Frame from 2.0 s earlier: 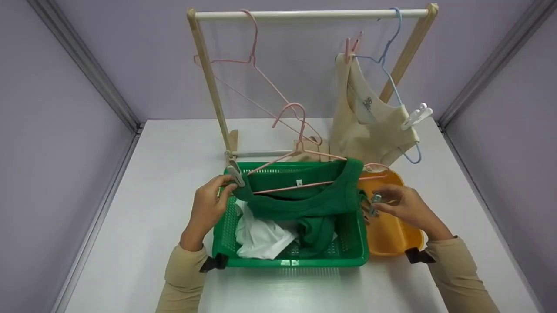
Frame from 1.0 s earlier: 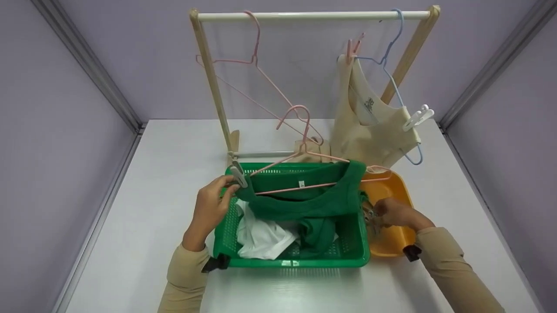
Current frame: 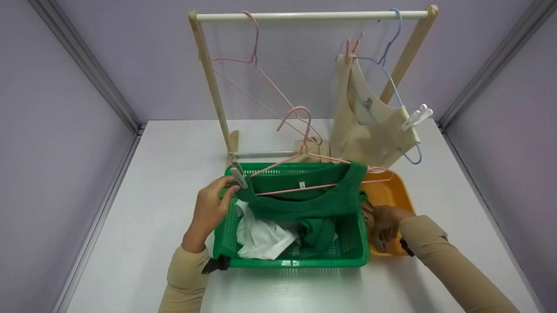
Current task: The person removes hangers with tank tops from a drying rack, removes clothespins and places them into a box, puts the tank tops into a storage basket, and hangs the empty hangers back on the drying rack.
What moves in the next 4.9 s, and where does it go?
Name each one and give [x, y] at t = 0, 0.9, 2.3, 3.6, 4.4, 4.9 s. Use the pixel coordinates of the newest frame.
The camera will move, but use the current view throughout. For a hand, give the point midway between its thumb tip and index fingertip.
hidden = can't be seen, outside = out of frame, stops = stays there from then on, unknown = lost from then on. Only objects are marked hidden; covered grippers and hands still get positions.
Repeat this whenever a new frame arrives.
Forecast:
pink hanger: [304, 163] [303, 163] [305, 163] [309, 164] [311, 164] [315, 166]
right hand: [372, 235] [371, 233] [357, 222] [297, 222] [264, 187] [251, 176]

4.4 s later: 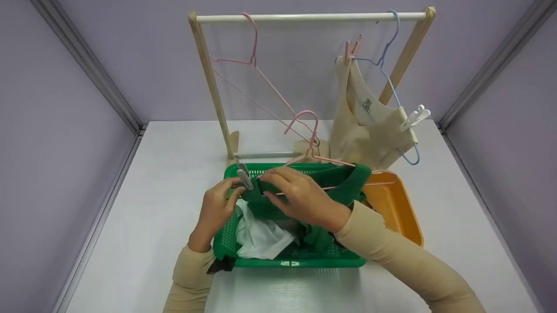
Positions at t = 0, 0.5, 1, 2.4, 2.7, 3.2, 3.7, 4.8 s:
grey clothespin: [245, 177] [245, 175] [247, 172] [246, 185] [246, 185] [246, 185] [247, 186] [268, 201]
right hand: [262, 187] [249, 176] [243, 172] [245, 189] [246, 189] [245, 189] [244, 187] [266, 202]

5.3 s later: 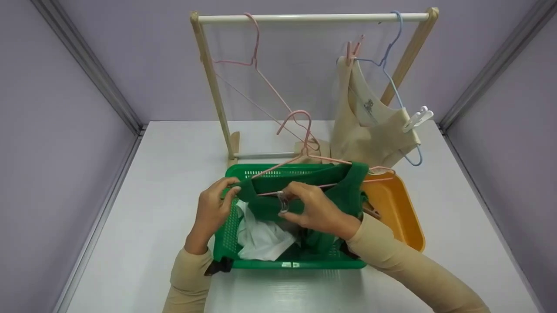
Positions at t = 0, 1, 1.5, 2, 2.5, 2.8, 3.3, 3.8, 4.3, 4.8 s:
grey clothespin: [284, 203] [329, 194] [346, 192] [366, 188] [373, 195] [371, 201] [374, 210] [381, 226] [389, 242] [387, 242]
right hand: [282, 206] [326, 198] [343, 195] [361, 193] [369, 196] [368, 203] [373, 213] [384, 229] [384, 238] [384, 236]

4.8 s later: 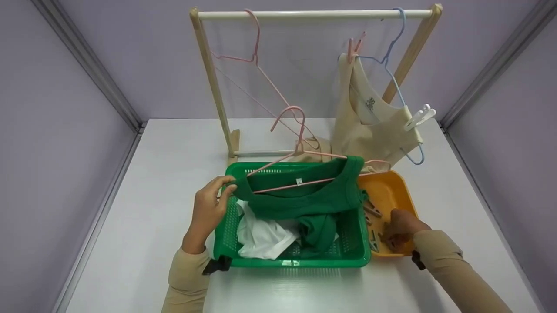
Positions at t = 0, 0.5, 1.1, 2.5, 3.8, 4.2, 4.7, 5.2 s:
pink hanger: [299, 161] [297, 161] [294, 161] [299, 163] [291, 173] [282, 177] [282, 177] [273, 173]
right hand: [384, 235] [387, 220] [372, 204] [369, 173] [353, 177] [345, 181] [348, 181] [366, 174]

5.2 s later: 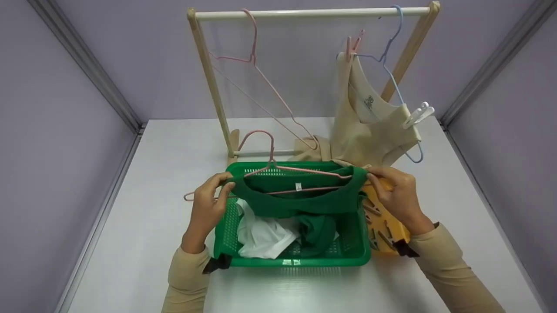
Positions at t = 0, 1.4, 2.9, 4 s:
right hand: [365, 172] [355, 197] [349, 207] unknown

